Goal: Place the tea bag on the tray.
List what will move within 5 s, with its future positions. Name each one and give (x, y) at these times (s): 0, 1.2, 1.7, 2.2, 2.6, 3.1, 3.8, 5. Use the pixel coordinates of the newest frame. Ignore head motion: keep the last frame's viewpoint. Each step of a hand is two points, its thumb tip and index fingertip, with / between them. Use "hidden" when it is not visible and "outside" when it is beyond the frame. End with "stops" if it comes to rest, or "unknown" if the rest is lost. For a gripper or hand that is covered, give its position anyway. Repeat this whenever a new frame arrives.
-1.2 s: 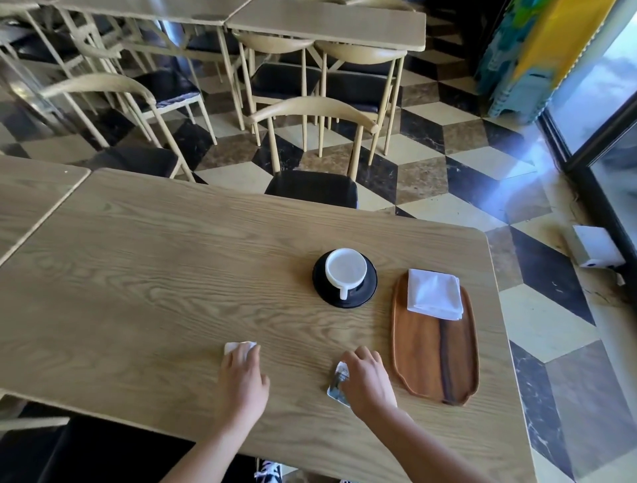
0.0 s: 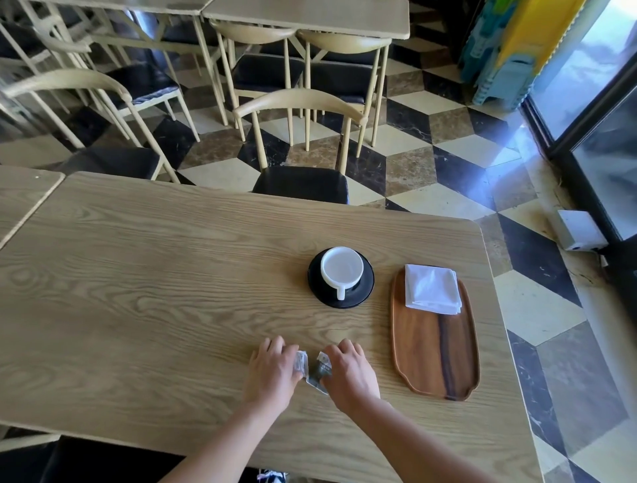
tea bag sachet: (300, 364) (423, 341) (423, 341) (419, 340) (420, 341) (416, 336) (423, 337) (424, 334)
tea bag sachet: (320, 372) (450, 353) (446, 351) (448, 344) (450, 347) (450, 346) (450, 348) (447, 341)
left hand: (303, 378)/(298, 354) (422, 339)/(420, 328) (421, 355)/(422, 345) (423, 350)/(415, 345) (425, 357)/(416, 345) (413, 343)/(414, 323) (409, 353)/(419, 339) (418, 361)/(430, 351)
right hand: (323, 376)/(325, 353) (461, 352)/(457, 345) (454, 357)/(446, 342) (452, 352)/(454, 341) (463, 366)/(450, 350) (463, 361)/(451, 351) (461, 359)/(450, 346) (455, 348)/(449, 340)

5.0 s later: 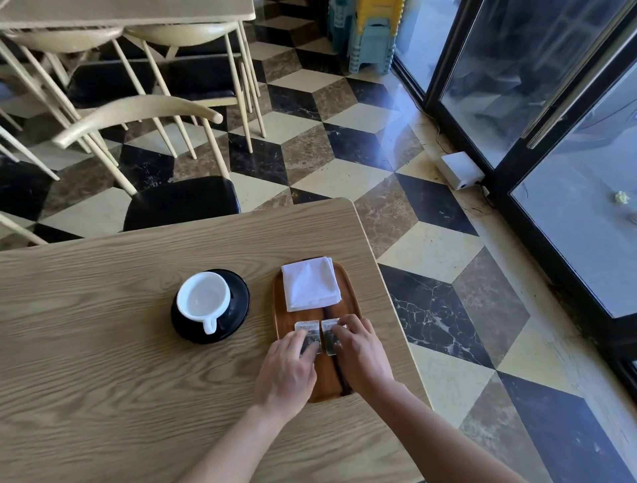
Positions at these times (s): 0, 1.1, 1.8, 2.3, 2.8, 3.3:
right hand: (340, 340)/(335, 333) (337, 336)/(331, 328) stops

